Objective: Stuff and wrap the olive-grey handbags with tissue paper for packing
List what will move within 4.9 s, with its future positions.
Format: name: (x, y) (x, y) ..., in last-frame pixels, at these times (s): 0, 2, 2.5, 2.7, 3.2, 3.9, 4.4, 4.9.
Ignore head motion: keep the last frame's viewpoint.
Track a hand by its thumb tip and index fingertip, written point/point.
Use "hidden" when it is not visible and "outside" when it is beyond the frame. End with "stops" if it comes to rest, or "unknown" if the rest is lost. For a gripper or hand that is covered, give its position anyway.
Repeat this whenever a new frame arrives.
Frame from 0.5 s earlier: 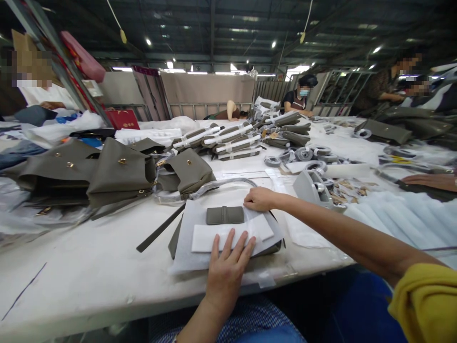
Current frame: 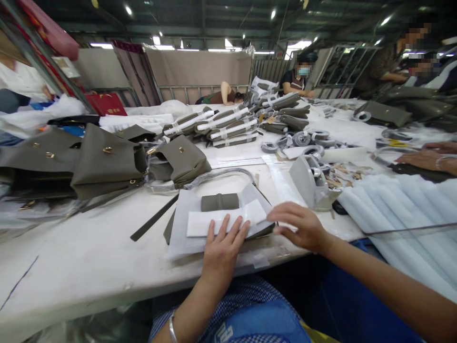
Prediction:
olive-grey handbag wrapped in tissue and foam: (218, 221) (224, 206) (223, 211) (223, 213) (222, 218) (223, 217) (223, 218) (218, 217)
strip of clear tape: (261, 262) (261, 262) (261, 262) (261, 262) (261, 262) (268, 268) (265, 242) (255, 223)
right hand: (270, 230)/(263, 219) (263, 230)/(257, 228) unknown

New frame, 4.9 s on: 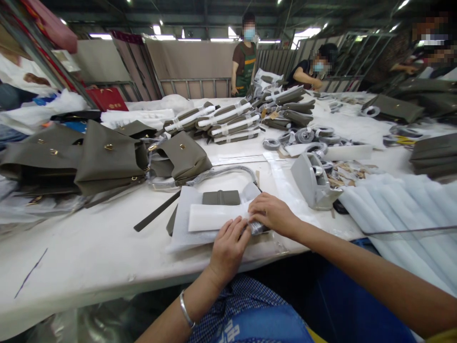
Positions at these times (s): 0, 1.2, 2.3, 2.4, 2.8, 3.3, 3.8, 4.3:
strip of clear tape: hidden hidden (338, 209) (336, 213) (320, 232) (252, 218) stops
right hand: (250, 217)/(252, 218) (322, 170)/(322, 178) (335, 206)/(335, 210) (336, 208)/(336, 212) (326, 236)/(320, 233) (260, 236)/(267, 227) (254, 230)/(257, 222) (254, 232)/(254, 223)

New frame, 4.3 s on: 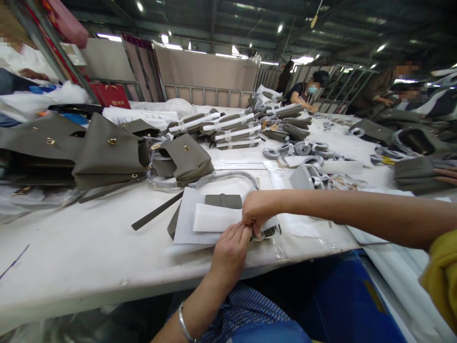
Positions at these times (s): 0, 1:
right hand: (257, 237)/(257, 228) (252, 221)/(249, 210)

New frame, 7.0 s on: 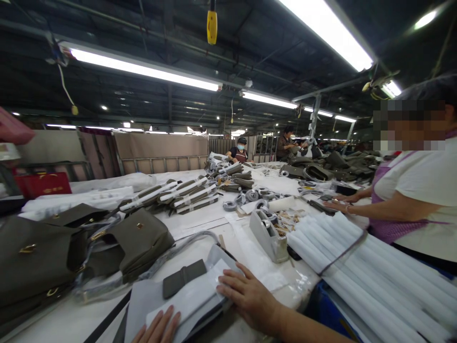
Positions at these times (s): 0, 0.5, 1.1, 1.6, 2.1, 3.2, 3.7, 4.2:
olive-grey handbag wrapped in tissue and foam: (187, 298) (185, 302) (180, 297) (179, 286) (179, 282) (176, 273) (204, 283) (214, 304)
strip of clear tape: (220, 273) (221, 280) (213, 272) (208, 260) (205, 258) (193, 249) (231, 267) hidden
right hand: (233, 308)/(218, 292) (215, 338)/(212, 326) outside/(173, 330) (222, 304)/(216, 305) (259, 254)/(258, 258) outside/(177, 304) outside/(214, 339) (185, 274)/(191, 266)

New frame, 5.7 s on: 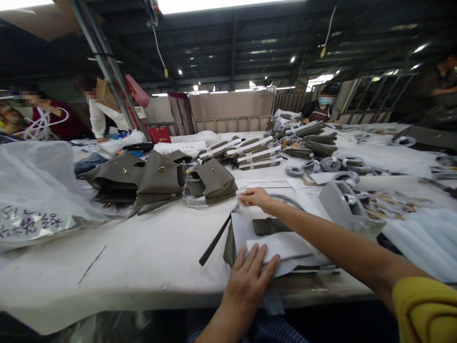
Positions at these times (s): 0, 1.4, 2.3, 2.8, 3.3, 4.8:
left hand: (267, 271)/(277, 256) (254, 270)/(260, 252) (253, 267)/(261, 252) (260, 276)/(262, 252) (248, 272)/(261, 253) (256, 268)/(263, 250)
right hand: (235, 198)/(238, 199) (268, 256)/(264, 259) (269, 252)/(259, 250) (279, 274)/(265, 266) (254, 223)/(247, 214) (239, 217)/(244, 216)

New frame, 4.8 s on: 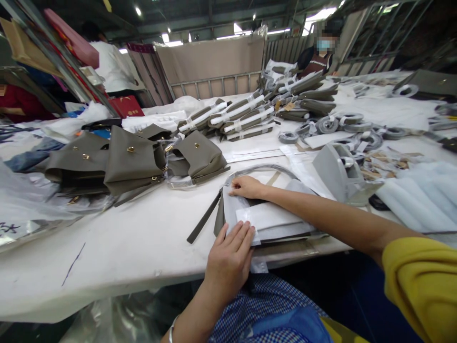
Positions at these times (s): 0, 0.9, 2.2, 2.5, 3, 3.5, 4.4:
strip of clear tape: (258, 264) (258, 264) (258, 264) (258, 264) (259, 285) (256, 274) (246, 226)
left hand: (250, 246)/(256, 229) (246, 246)/(253, 231) (247, 246)/(253, 232) (247, 246)/(254, 231) (248, 246)/(255, 228) (247, 246)/(254, 231) (242, 248)/(250, 237)
right hand: (229, 194)/(235, 192) (269, 266)/(255, 260) (275, 284)/(263, 273) (265, 273)/(253, 269) (270, 297)/(258, 292) (269, 272)/(257, 271) (249, 229)/(254, 227)

